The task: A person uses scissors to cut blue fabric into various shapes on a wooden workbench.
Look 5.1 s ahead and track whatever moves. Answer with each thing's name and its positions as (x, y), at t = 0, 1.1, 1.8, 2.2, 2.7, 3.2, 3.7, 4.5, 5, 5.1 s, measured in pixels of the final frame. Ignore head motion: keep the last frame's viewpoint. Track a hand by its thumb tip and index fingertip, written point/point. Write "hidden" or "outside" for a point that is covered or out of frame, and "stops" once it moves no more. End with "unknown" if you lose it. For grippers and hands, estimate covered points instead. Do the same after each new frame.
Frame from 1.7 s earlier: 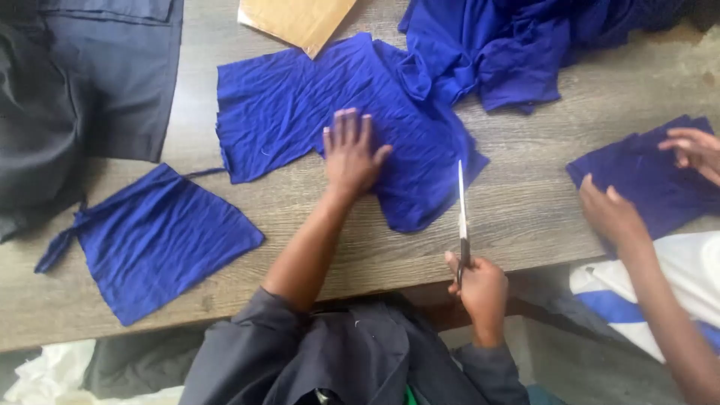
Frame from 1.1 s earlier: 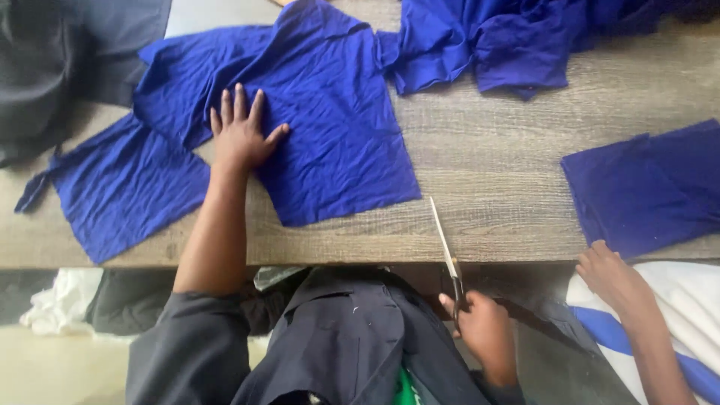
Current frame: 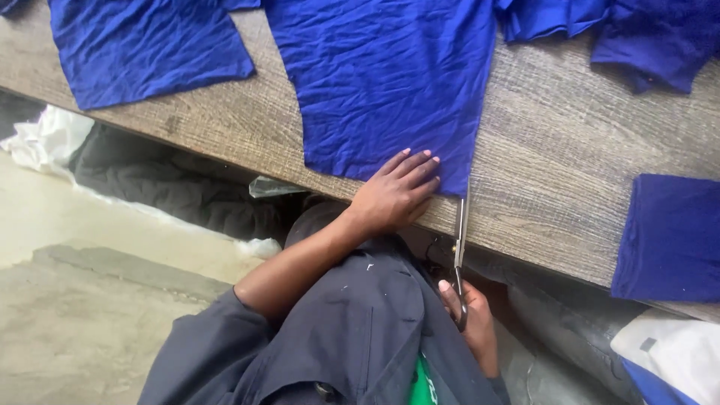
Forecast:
black-handled scissors: (459, 253) (450, 247) (452, 246) (451, 243) (453, 222) (451, 219) (452, 197) (459, 167) (466, 148) (465, 145)
left hand: (432, 202)/(438, 182) (432, 186)/(435, 178) (429, 187)/(431, 181) (428, 189)/(429, 182) (425, 188)/(428, 180) (427, 190)/(427, 178) (423, 186)/(425, 176) stops
right hand: (440, 283)/(448, 304) (428, 273)/(433, 295) (430, 274)/(441, 295) (429, 273)/(438, 291) (432, 255)/(438, 272) (435, 251)/(437, 270) (433, 220)/(437, 242) (440, 197)/(446, 219) (451, 175)/(451, 197) (450, 169)/(453, 192)

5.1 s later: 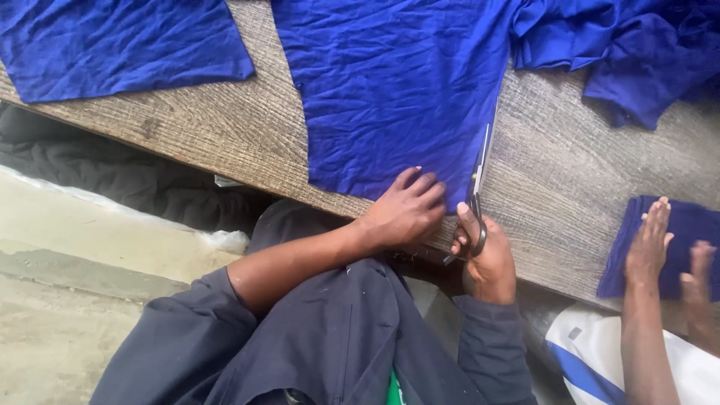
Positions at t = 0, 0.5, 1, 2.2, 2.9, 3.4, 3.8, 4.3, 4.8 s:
black-handled scissors: (477, 179) (480, 172) (480, 157) (378, 277) (327, 250) (324, 254) stops
large blue fabric piece: (394, 77) (394, 77) (394, 77) (394, 77) (391, 109) (387, 108) (388, 104) (375, 53) (375, 83)
left hand: (440, 216)/(437, 208) (439, 218)/(439, 210) (439, 219)/(439, 210) (319, 218)/(314, 213) (312, 189)/(323, 169) (313, 190)/(321, 166) (315, 190)/(320, 168) (330, 190)/(317, 187) (312, 182)/(300, 188)
right hand: (462, 202)/(461, 223) (465, 195)/(462, 214) (462, 181)/(464, 203) (372, 315)/(366, 317) (307, 285)/(312, 304) (307, 286)/(313, 309) (299, 287)/(310, 312) (304, 287)/(313, 311) (298, 288)/(307, 318)

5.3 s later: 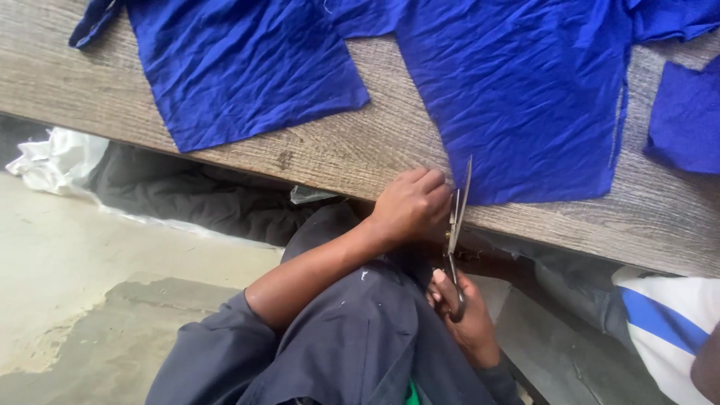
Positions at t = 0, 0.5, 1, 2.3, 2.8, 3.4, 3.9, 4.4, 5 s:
black-handled scissors: (452, 240) (454, 233) (457, 212) (459, 186) (467, 156) (490, 132) (511, 102) (518, 108) (582, 187)
large blue fabric piece: (512, 73) (512, 64) (509, 41) (510, 23) outside outside outside outside outside
left hand: (447, 194)/(436, 205) (446, 195)/(436, 204) (445, 198)/(436, 203) (447, 190)/(427, 198) (437, 196)/(425, 197) (440, 200)/(428, 195) (434, 184)/(436, 189) (438, 170)/(440, 174) (539, 151)/(547, 122)
right hand: (436, 270)/(442, 290) (430, 262)/(439, 289) (435, 241)/(438, 258) (444, 214)/(430, 229) (446, 181)/(439, 205) (472, 155)/(466, 185) (495, 125)/(483, 154) (504, 137)/(490, 161) (558, 229)/(552, 249)

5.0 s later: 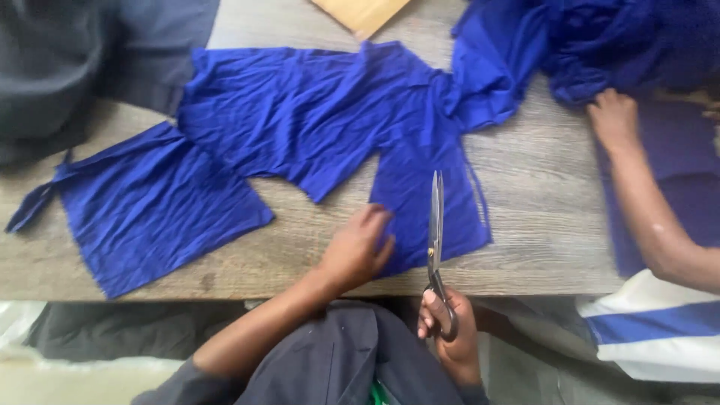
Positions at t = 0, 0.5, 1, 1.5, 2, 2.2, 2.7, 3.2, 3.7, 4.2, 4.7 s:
black-handled scissors: (434, 255) (497, 289) (496, 279) (502, 284) (485, 272) (485, 264) (482, 262) (463, 274) (456, 282) (456, 286) (440, 278)
large blue fabric piece: (360, 121) (375, 127) (399, 164) (376, 177) stops
left hand: (393, 237)/(393, 215) (479, 253)/(486, 211) (462, 305)/(450, 280) (416, 266)/(389, 238) (414, 268)/(385, 241) (413, 269)/(384, 242) (411, 271)/(380, 245) (410, 271)/(372, 247) (409, 270)/(371, 246) (409, 272)/(368, 248) (409, 272)/(366, 249)
right hand: (425, 292)/(429, 309) (500, 321)/(486, 333) (514, 314)/(514, 314) (524, 307)/(530, 315) (504, 298)/(506, 300) (503, 290)/(518, 285) (503, 290)/(523, 281) (486, 302)/(496, 302) (475, 312)/(494, 315) (474, 316)/(485, 319) (454, 311)/(474, 316)

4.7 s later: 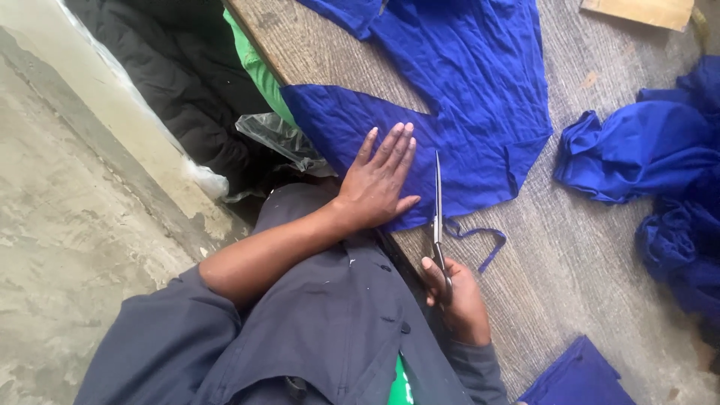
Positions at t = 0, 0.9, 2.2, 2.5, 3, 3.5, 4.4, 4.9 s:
black-handled scissors: (438, 230) (437, 200) (538, 279) (544, 272) stops
large blue fabric piece: (478, 99) (478, 99) (478, 99) (478, 99) (486, 49) (602, 93) (597, 119) (579, 115)
wrinkled blue fabric panel: (347, 13) (347, 13) (347, 13) (347, 13) outside (379, 14) outside outside
smooth blue trapezoid fabric piece: hidden (352, 144) (380, 102) (407, 141) hidden hidden hidden (452, 141)
left hand: (419, 199)/(414, 140) (413, 199)/(411, 141) (364, 69)/(366, 64) (450, 179)/(457, 162) outside (403, 54)/outside outside (446, 121)/(494, 92)
right hand: (422, 261)/(432, 282) (430, 231)/(428, 244) (508, 306)/(526, 307) (447, 241)/(482, 204) (447, 99)/(461, 75) (580, 127)/(589, 129) (587, 162)/(595, 154) (529, 117)/(526, 107)

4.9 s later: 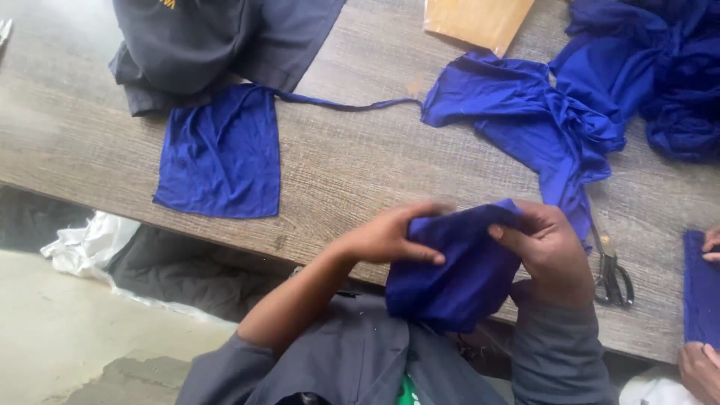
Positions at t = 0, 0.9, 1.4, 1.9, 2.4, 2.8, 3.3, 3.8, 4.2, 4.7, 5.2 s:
large blue fabric piece: (529, 118) (529, 118) (529, 118) (529, 118) (529, 118) (529, 118) (515, 118) (467, 137) (488, 139) (532, 124) (506, 123)
wrinkled blue fabric panel: (222, 155) (222, 155) (222, 155) (217, 155) (251, 181) (340, 225) (380, 247) (402, 269) (401, 265) (410, 259) (479, 279)
smooth blue trapezoid fabric piece: (452, 264) (422, 204) stops
left hand: (439, 263)/(451, 212) (347, 216)/(355, 205) (416, 188)/(403, 154) (277, 208)/(243, 190) (284, 207)/(282, 203) (359, 233)/(361, 217) (263, 160)/(251, 129) (248, 175)/(243, 172) (402, 158)/(390, 128) (491, 139)/(493, 129) (438, 228)/(433, 186)
right hand: (485, 229)/(478, 219) (495, 259)/(495, 252) (438, 194)/(467, 172) (501, 240)/(520, 231) (477, 233)/(467, 223) (386, 213)/(379, 219) (417, 255)/(408, 237) (427, 252)/(426, 242) (426, 237)/(422, 241) (450, 245)/(440, 241) (501, 282)/(503, 266)

